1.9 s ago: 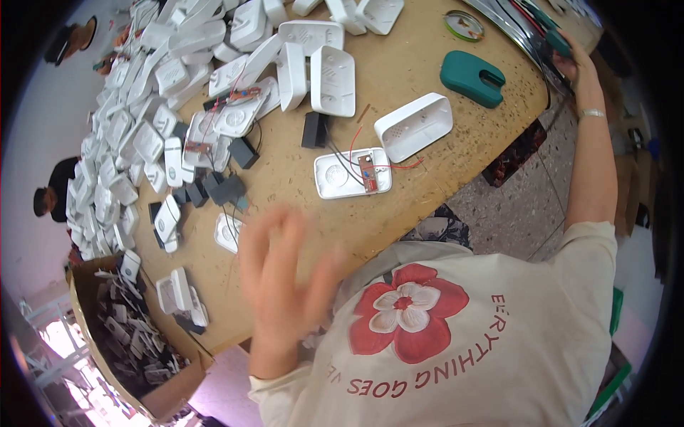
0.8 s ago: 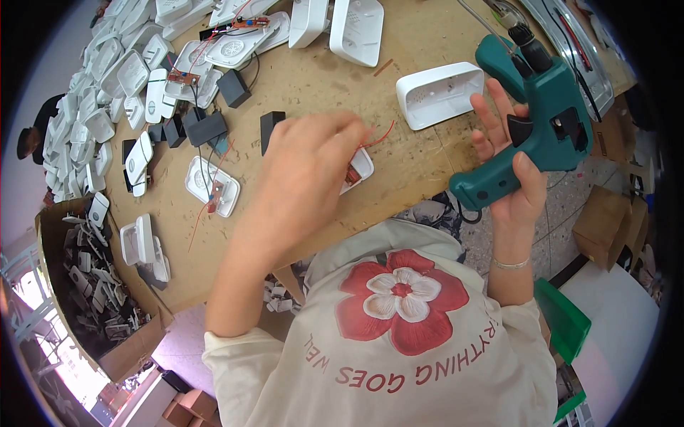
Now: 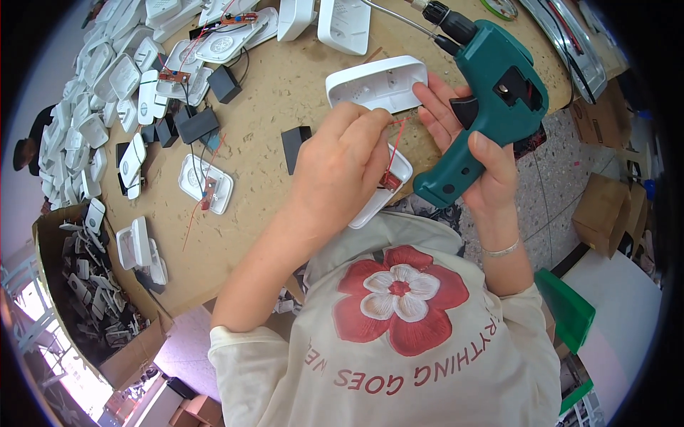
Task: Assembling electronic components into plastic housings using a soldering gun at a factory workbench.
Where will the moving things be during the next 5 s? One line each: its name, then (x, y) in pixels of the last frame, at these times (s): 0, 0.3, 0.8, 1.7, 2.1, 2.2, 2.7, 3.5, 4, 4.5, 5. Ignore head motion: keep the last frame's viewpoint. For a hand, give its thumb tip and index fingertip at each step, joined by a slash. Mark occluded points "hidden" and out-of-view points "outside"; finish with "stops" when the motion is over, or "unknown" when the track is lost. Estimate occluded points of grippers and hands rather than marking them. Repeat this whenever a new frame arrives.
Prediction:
teal soldering gun: (498, 91) (523, 108) (550, 203) (509, 186) (507, 180) (506, 180) (506, 187) (504, 189) (507, 192) (501, 189) (501, 189)
white lid with wired circuit board and battery: (383, 184) (383, 170) (386, 167) (381, 161) stops
left hand: (379, 140)/(386, 124) (385, 120)/(385, 103) (384, 117)/(385, 101) (371, 96)/(371, 91) (371, 102)/(369, 96) (371, 102)/(368, 96) (369, 100)/(367, 95) (371, 101)/(370, 94) stops
right hand: (474, 135)/(458, 81) (499, 156)/(484, 92) (514, 239)/(523, 187) (475, 217)/(483, 195) (474, 214)/(487, 181) (474, 214)/(485, 182) (473, 220)/(488, 178) (472, 223)/(487, 177) (474, 225)/(491, 179) (470, 223)/(488, 175) (470, 224)/(484, 179)

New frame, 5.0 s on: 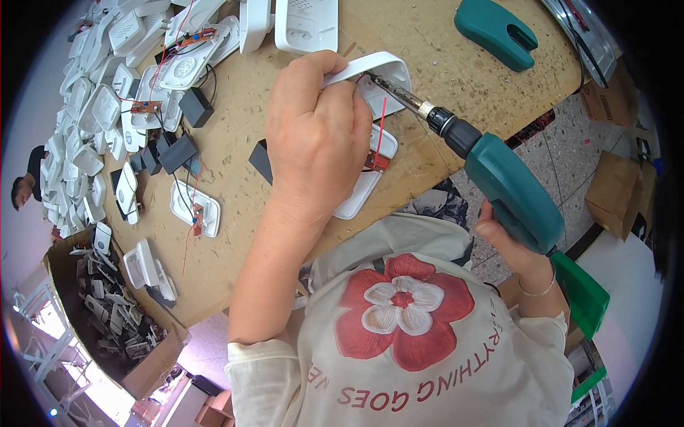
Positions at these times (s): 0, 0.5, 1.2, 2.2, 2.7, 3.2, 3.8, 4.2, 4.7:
teal soldering gun: (509, 189) (510, 191) (542, 210) (562, 197) (551, 211) (518, 192) (510, 182) stops
white plastic housing: (368, 80) (368, 81) (369, 81) (348, 81) (348, 81) (356, 78) stops
white lid with wired circuit board and battery: (366, 171) (366, 171) (366, 171) (366, 171) (364, 163) (361, 156) stops
left hand: (349, 99)/(348, 89) (351, 97)/(348, 90) (350, 97)/(347, 93) (369, 146)/(358, 122) (345, 124)/(352, 110) (343, 101)/(341, 94) (337, 98)/(334, 97) stops
right hand: (474, 230)/(490, 177) (474, 231)/(491, 178) (498, 246)/(507, 204) (516, 249)/(527, 182) (505, 253)/(510, 211) (487, 229)/(496, 192) (474, 228)/(487, 187) (472, 225)/(489, 173) (472, 225)/(492, 169)

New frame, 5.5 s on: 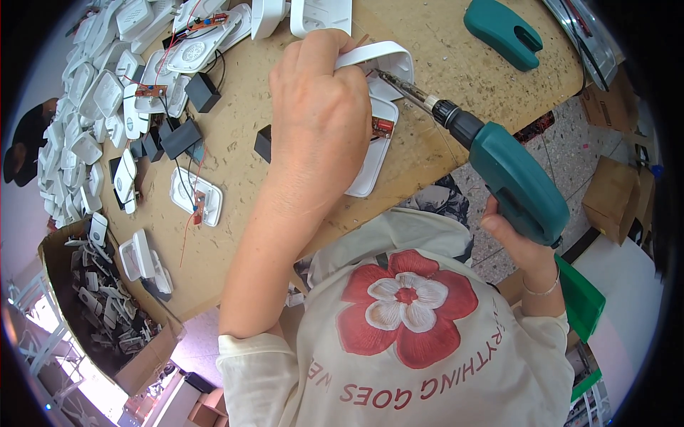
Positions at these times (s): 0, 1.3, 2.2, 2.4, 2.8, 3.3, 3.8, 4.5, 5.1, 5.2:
teal soldering gun: (513, 178) (514, 177) (506, 178) (509, 178) (513, 179) (515, 184) (569, 154) (493, 52) (489, 50) (484, 48)
white plastic housing: (371, 68) (372, 68) (371, 68) (372, 68) (371, 68) (371, 67) (371, 67) (381, 50) (378, 72) (374, 73)
white lid with wired circuit board and battery: (372, 145) (372, 145) (372, 145) (372, 145) (372, 145) (372, 145) (372, 145) (368, 131) (365, 120) (365, 123)
right hand: (480, 221)/(493, 178) (480, 221)/(495, 180) (474, 219)/(494, 165) (477, 220)/(496, 165) (476, 220)/(496, 167) (479, 225)/(497, 172) (552, 213)/(530, 132) (509, 94)/(451, 45) (498, 92)/(451, 53) (497, 95)/(449, 55)

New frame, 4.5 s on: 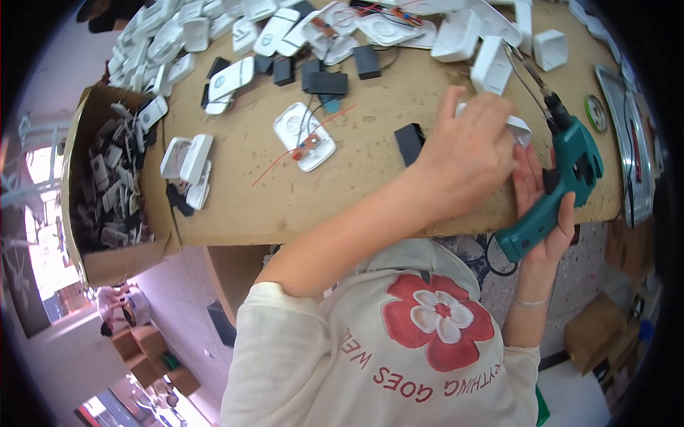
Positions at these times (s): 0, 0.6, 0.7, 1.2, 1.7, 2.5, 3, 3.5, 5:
teal soldering gun: (572, 165) (569, 162) (567, 159) (574, 164) (586, 179) (565, 188) (560, 158) (564, 165) (543, 179)
white plastic housing: (508, 128) (497, 141) (493, 140) (224, 135) (207, 162) stops
white lid with wired circuit board and battery: (478, 177) (479, 168) (477, 170) (226, 147) (223, 186) stops
white plastic housing: (492, 66) (492, 66) (492, 66) (492, 66) (492, 66) (462, 111) (465, 140) (471, 146) (453, 155)
white lid with wired circuit board and battery: (305, 137) (305, 137) (305, 137) (305, 137) (305, 137) (305, 137) (305, 137) (305, 137) (411, 219)
left hand: (504, 167)/(498, 146) (459, 175)/(487, 118) (456, 177)/(483, 120) (251, 175)/(192, 126) (290, 122)/(269, 90) (470, 138)/(464, 119) (438, 195)/(443, 182) (295, 179)/(273, 139) (419, 182)/(430, 170)
right hand: (571, 195)/(547, 147) (563, 192)/(542, 152) (562, 194)/(541, 153) (569, 205)/(553, 154) (580, 223)/(569, 164) (567, 224)/(538, 154) (561, 188)/(529, 142) (560, 194)/(541, 145) (538, 211)/(526, 153)

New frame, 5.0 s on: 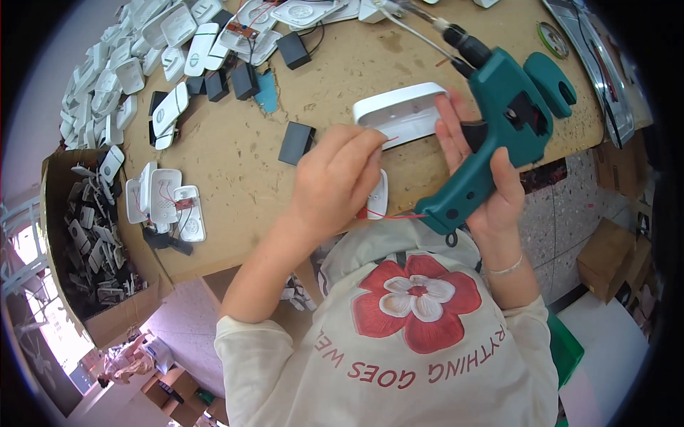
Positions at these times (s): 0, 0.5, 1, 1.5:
teal soldering gun: (509, 115) (510, 109) (565, 205) (533, 199)
white lid with wired circuit board and battery: (373, 195) (407, 184) (391, 183) (391, 183)
left hand: (371, 154)/(378, 138) (403, 141)/(418, 128) (395, 120)/(397, 115) (390, 111)/(389, 111)
right hand: (512, 152)/(483, 93) (514, 140)/(479, 90) (543, 245)/(544, 187) (506, 239)/(511, 194)

